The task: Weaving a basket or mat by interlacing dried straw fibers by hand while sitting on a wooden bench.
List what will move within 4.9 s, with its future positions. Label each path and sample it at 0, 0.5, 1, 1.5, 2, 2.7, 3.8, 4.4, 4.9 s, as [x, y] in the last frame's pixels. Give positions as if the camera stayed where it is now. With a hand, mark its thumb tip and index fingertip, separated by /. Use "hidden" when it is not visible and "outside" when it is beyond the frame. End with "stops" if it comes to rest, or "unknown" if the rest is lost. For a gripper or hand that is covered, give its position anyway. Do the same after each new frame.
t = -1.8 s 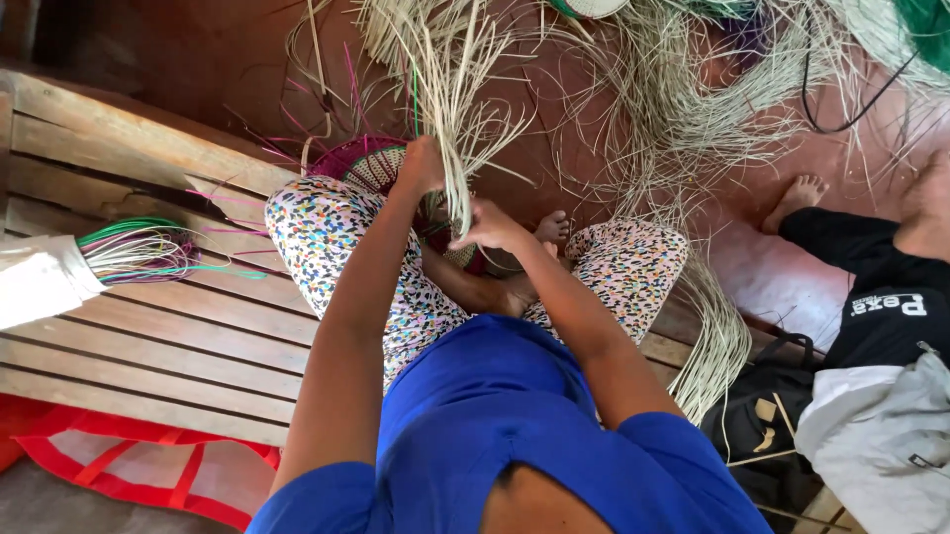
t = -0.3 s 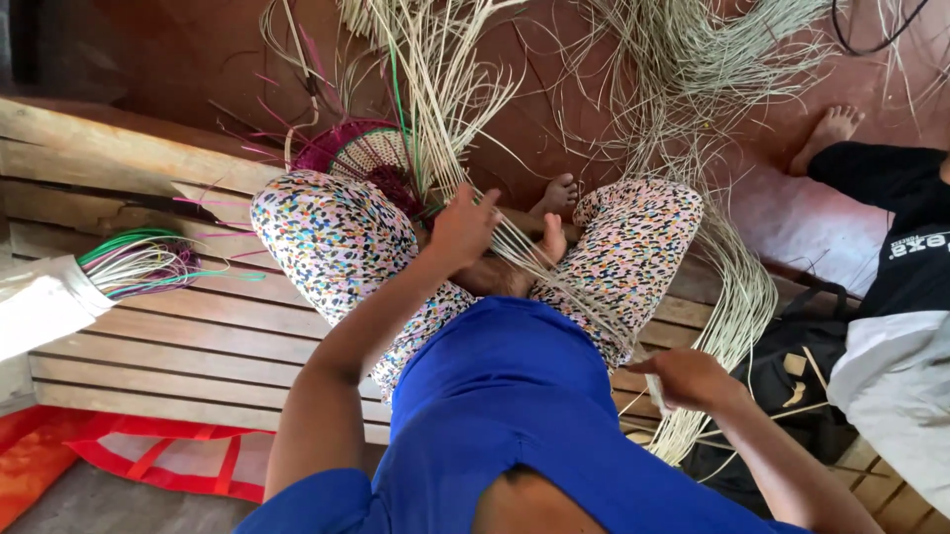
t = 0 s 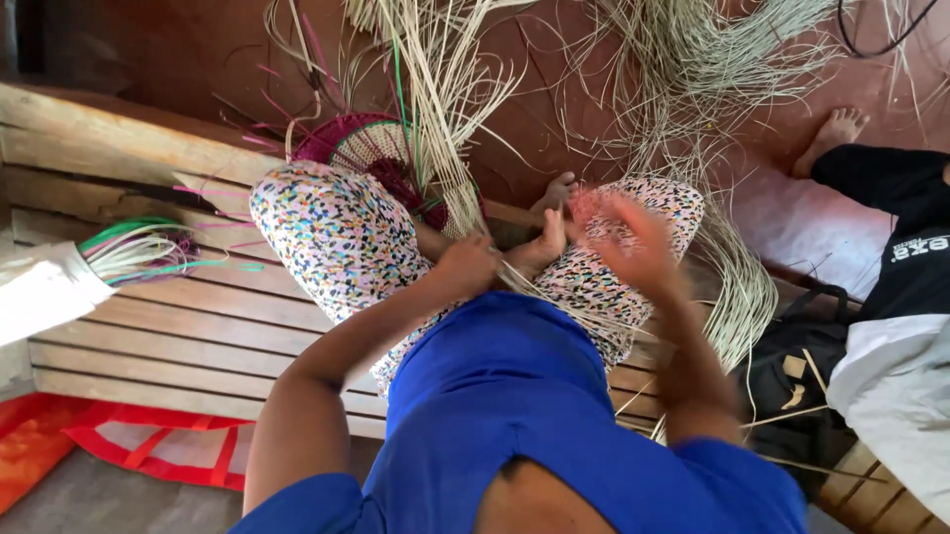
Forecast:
left hand: [499, 267]/[498, 259] [442, 207]/[442, 202] [451, 189]/[444, 179] [442, 190]/[431, 170] [445, 181]/[436, 171] [424, 121]/[418, 137] [463, 169]/[460, 173] [459, 163]/[458, 164] [456, 149]/[453, 144]
right hand: [577, 237]/[589, 209] [577, 299]/[581, 301] [582, 222]/[588, 187] [472, 208]/[472, 176] [460, 191]/[474, 160] [478, 187]/[476, 168] [469, 179]/[463, 166] [464, 165]/[467, 160] [460, 155]/[466, 151]

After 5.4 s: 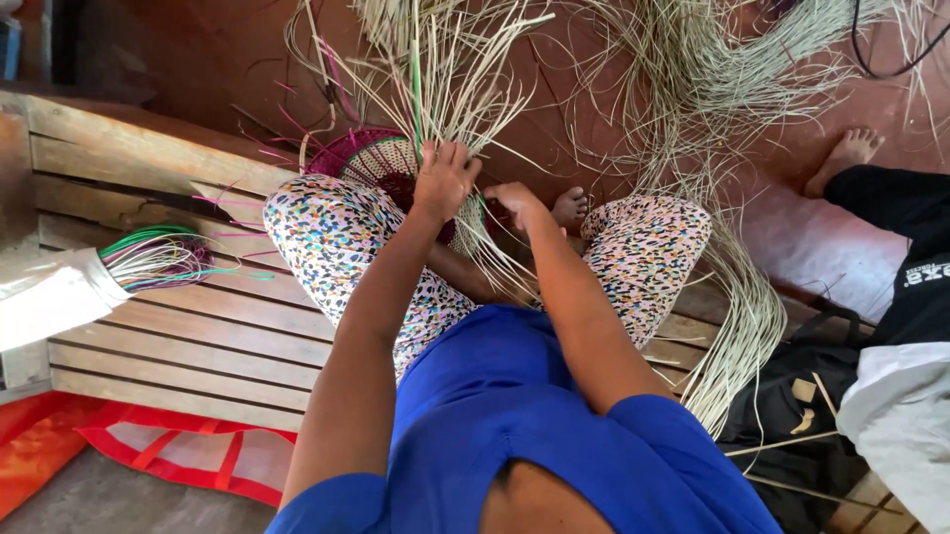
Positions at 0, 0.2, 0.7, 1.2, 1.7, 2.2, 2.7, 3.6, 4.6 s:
left hand: [467, 166]/[466, 170] [467, 171]/[467, 175] [468, 170]/[459, 177] [457, 175]/[456, 160] [446, 171]/[434, 184] [462, 186]/[459, 200] [461, 161]/[463, 174] [472, 193]/[471, 188] [470, 178]/[474, 180]
right hand: [483, 193]/[494, 192] [489, 186]/[495, 191] [461, 184]/[469, 166] [485, 170]/[484, 167] [534, 175]/[551, 161] [469, 199]/[490, 164] [465, 261]/[474, 262] [476, 197]/[484, 200] [481, 184]/[482, 184]

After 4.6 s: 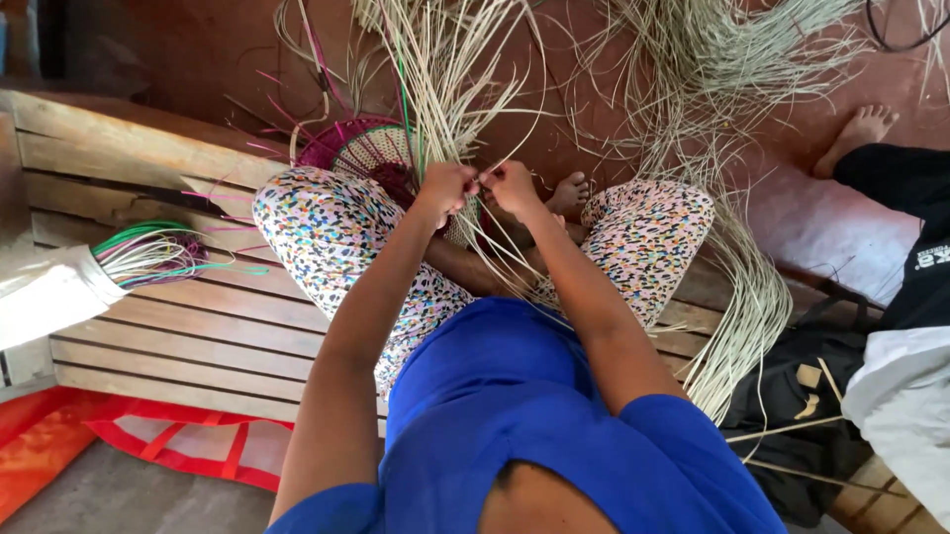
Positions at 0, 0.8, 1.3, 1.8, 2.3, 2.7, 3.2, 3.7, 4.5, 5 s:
left hand: [470, 169]/[474, 171] [465, 185]/[475, 177] [539, 158]/[540, 162] [470, 181]/[476, 184] [491, 146]/[501, 158] [473, 170]/[469, 190] [472, 175]/[476, 187] [464, 184]/[470, 177] [468, 177]/[471, 194] [274, 191]/[261, 177]
right hand: [481, 175]/[483, 175] [468, 178]/[468, 176] [489, 194]/[488, 186] [476, 177]/[474, 173] [482, 173]/[482, 170] [475, 173]/[477, 172] [472, 173]/[476, 173] [465, 179]/[467, 177] [475, 167]/[476, 166] [472, 179]/[476, 173]

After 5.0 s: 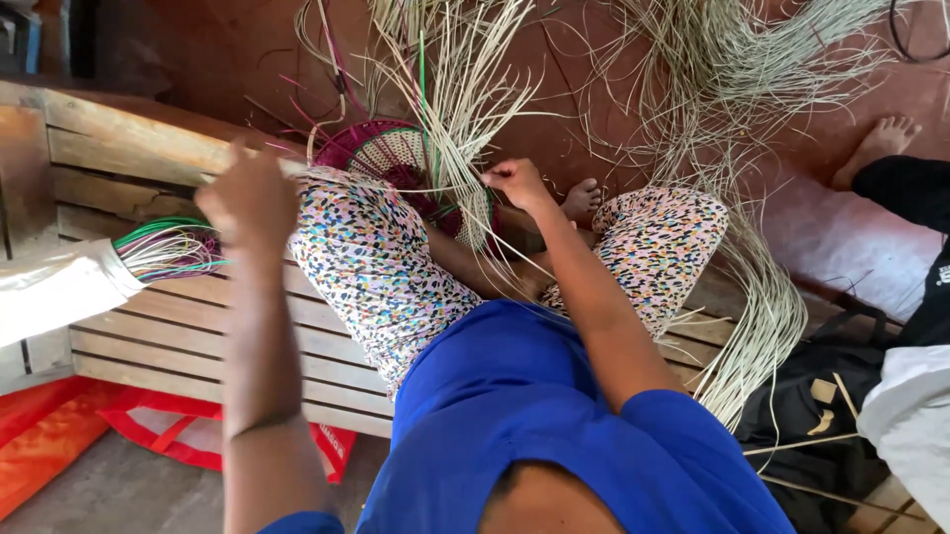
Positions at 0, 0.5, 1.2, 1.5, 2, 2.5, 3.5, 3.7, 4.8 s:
left hand: [285, 187]/[273, 173] [458, 191]/[457, 187] [332, 172]/[314, 129] [263, 179]/[245, 171] [312, 277]/[317, 273] [278, 301]/[273, 296] [458, 188]/[451, 179] [333, 141]/[317, 145] [318, 283]/[311, 269]
right hand: [480, 181]/[484, 175] [481, 202]/[486, 171] [483, 182]/[484, 168] [484, 178]/[484, 166] [485, 183]/[483, 169] [487, 185]/[485, 171] [490, 175]/[489, 164] [493, 178]/[490, 165] [485, 183]/[483, 169]

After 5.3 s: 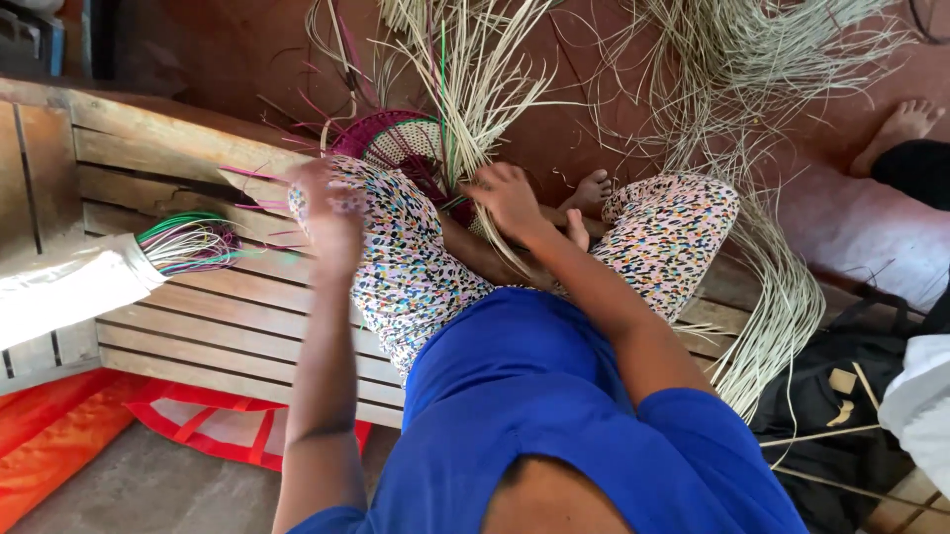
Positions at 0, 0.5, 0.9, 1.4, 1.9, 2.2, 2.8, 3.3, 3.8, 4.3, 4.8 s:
left hand: [353, 198]/[353, 175] [462, 184]/[463, 194] [457, 188]/[459, 198] [462, 186]/[461, 193] [460, 185]/[461, 198] [461, 181]/[457, 192] [467, 184]/[464, 195] [467, 183]/[464, 185] [476, 185]/[472, 190] [478, 179]/[479, 194] [484, 186]/[477, 190]
right hand: [467, 204]/[465, 187] [496, 173]/[496, 106] [480, 190]/[483, 183] [472, 166]/[484, 158] [470, 204]/[478, 185] [468, 153]/[476, 149] [479, 155]/[483, 149] [488, 185]/[480, 166] [500, 170]/[497, 157] [487, 189]/[490, 173] [483, 167]/[489, 160]

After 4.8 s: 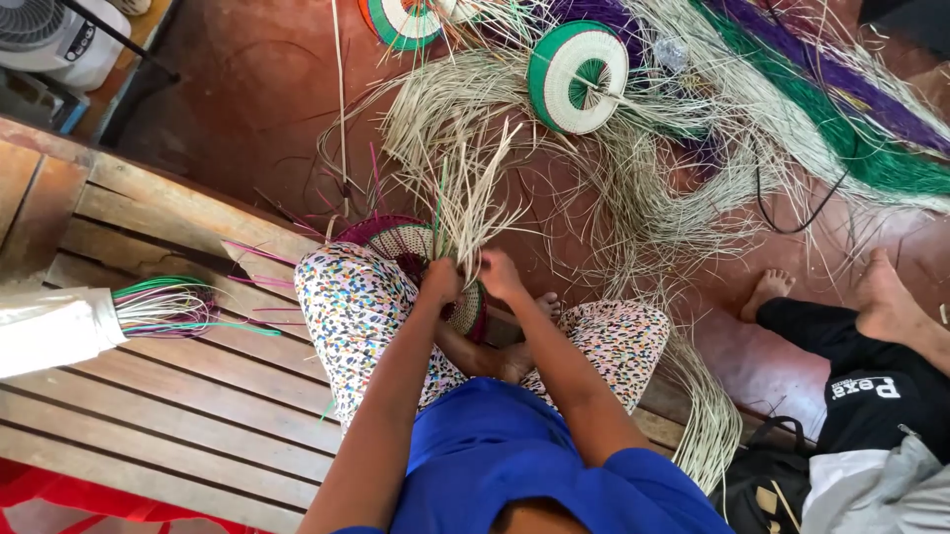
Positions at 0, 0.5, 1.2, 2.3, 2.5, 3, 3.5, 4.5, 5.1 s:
left hand: [462, 284]/[455, 287] [459, 279]/[454, 285] [460, 280]/[453, 287] [462, 282]/[459, 292] [462, 281]/[457, 291] [464, 284]/[457, 294] [457, 278]/[453, 286] [464, 278]/[463, 286] [399, 178]/[427, 191]
right hand: [464, 268]/[469, 264] [471, 265]/[477, 257] [466, 253]/[472, 244] [478, 292]/[482, 282] [476, 268]/[477, 262] [472, 262]/[475, 260] [473, 276]/[475, 269] [480, 290]/[481, 272] [530, 385]/[530, 395]

